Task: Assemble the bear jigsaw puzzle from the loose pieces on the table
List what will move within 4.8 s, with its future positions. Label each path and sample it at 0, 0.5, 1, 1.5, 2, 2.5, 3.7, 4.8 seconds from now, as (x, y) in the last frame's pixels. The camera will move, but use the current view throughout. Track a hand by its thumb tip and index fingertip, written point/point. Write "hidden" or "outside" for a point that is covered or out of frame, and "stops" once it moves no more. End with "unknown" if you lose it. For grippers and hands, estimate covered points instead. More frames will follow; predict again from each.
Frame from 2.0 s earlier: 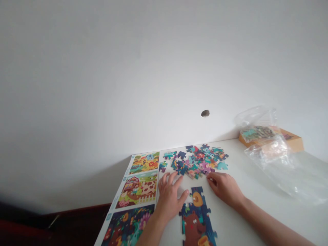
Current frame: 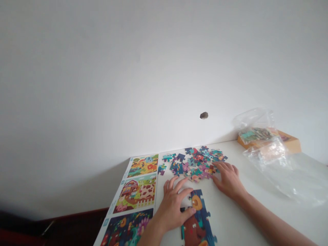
right hand: (215, 174)/(212, 164) (210, 172)/(208, 168) (207, 180)/(203, 166) (210, 175)/(206, 166) (214, 172)/(211, 164) (207, 181)/(202, 171) (200, 194)/(193, 177) (201, 195)/(194, 177)

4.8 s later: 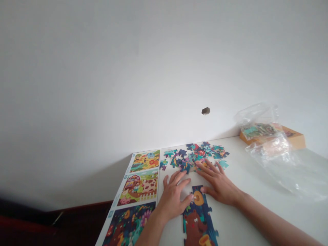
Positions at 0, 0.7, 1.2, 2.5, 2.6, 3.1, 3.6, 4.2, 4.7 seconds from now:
left hand: (190, 196)/(192, 181) (187, 191)/(188, 178) (192, 208)/(194, 188) (180, 186)/(185, 181) (180, 186)/(185, 181) (180, 186)/(185, 181) (181, 185)/(183, 174) (177, 183)/(182, 174) (177, 183)/(182, 174)
right hand: (202, 189)/(195, 172) (203, 183)/(200, 171) (203, 185)/(198, 174) (208, 207)/(197, 196) (208, 206)/(197, 197) (209, 208)/(197, 196) (207, 204)/(198, 196) outside/(188, 225) (206, 233)/(192, 213)

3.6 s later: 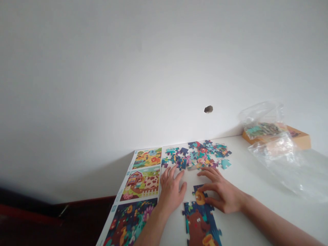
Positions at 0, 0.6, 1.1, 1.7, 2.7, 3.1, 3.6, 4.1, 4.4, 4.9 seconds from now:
assembled bear puzzle section: (200, 220) (201, 220) (204, 215) stops
left hand: (182, 183)/(184, 172) (178, 180)/(183, 172) (179, 181)/(183, 172) (180, 182)/(185, 173) (203, 224)/(208, 202) stops
right hand: (209, 202)/(199, 194) outside/(189, 222) (207, 230)/(193, 210) (220, 166)/(220, 160) (214, 170)/(215, 165) (220, 164)/(221, 159) (229, 160)/(229, 160) (216, 163)/(215, 155) (213, 165)/(211, 152) (213, 164)/(210, 156)

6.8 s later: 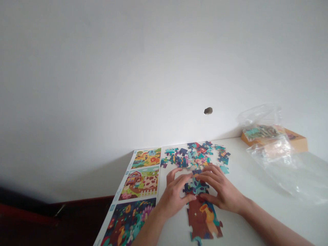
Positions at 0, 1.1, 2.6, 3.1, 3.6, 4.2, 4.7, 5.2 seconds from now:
navy and teal leaf puzzle piece: (195, 186) (195, 188) (200, 245) outside outside stops
left hand: (194, 198)/(193, 174) (190, 195)/(193, 180) (191, 223)/(197, 190) (191, 224)/(197, 191) (191, 223)/(198, 191) (192, 223)/(197, 191) (194, 226)/(201, 194) (197, 230)/(203, 197)
right hand: (203, 195)/(197, 179) (205, 190)/(200, 179) outside/(196, 240) outside outside outside outside (203, 221)/(201, 222)

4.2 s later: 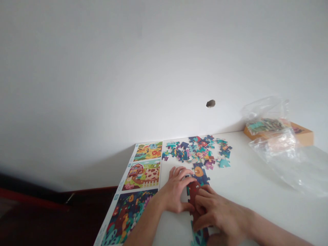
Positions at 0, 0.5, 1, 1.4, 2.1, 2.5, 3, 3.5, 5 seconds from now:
assembled bear puzzle section: (202, 193) (202, 195) (203, 199) (204, 199) (204, 199) (204, 199) (204, 199) (204, 199) (201, 185)
navy and teal leaf puzzle piece: (200, 236) (202, 237) (201, 236) (202, 237) (202, 236) (202, 236) (202, 236) hidden (202, 225)
teal leaf-patterned puzzle piece: hidden hidden hidden hidden (193, 148) (192, 148) (201, 159) (202, 160) (180, 163)
light turquoise puzzle piece: (224, 163) (224, 163) (224, 163) (224, 163) (231, 164) (235, 166) stops
left hand: (192, 212)/(198, 183) (194, 216)/(201, 186) (197, 219)/(203, 189) (198, 209)/(202, 189) (189, 177)/(186, 164) (189, 175)/(186, 162) (194, 187)/(195, 169) (196, 196)/(201, 179) (177, 164)/(174, 166)
right hand: outside/(196, 236) outside/(197, 238) (203, 211)/(200, 212) (205, 183)/(199, 175) (204, 170)/(202, 160) (194, 163)/(193, 152) (206, 164)/(202, 161) (206, 162)/(201, 155) (201, 200)/(192, 179)

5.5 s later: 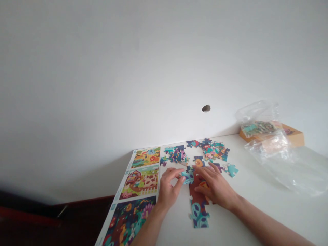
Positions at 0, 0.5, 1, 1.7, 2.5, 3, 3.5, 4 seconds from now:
teal leaf-patterned puzzle piece: (187, 178) (189, 184) (185, 193) (184, 213) (187, 217) (187, 218) (188, 222) (188, 223)
left hand: (183, 177)/(184, 171) (184, 181)/(187, 177) (184, 181)/(182, 186) (191, 222)/(190, 208) (193, 224)/(189, 209) (192, 226)/(189, 209) (195, 229)/(189, 212) (197, 222)/(198, 191)
right hand: (198, 187)/(193, 168) (194, 195)/(192, 181) (199, 209)/(195, 188) (199, 209)/(194, 186) (200, 207)/(193, 185) (200, 208)/(193, 185) (200, 212)/(194, 192) (207, 179)/(201, 175)

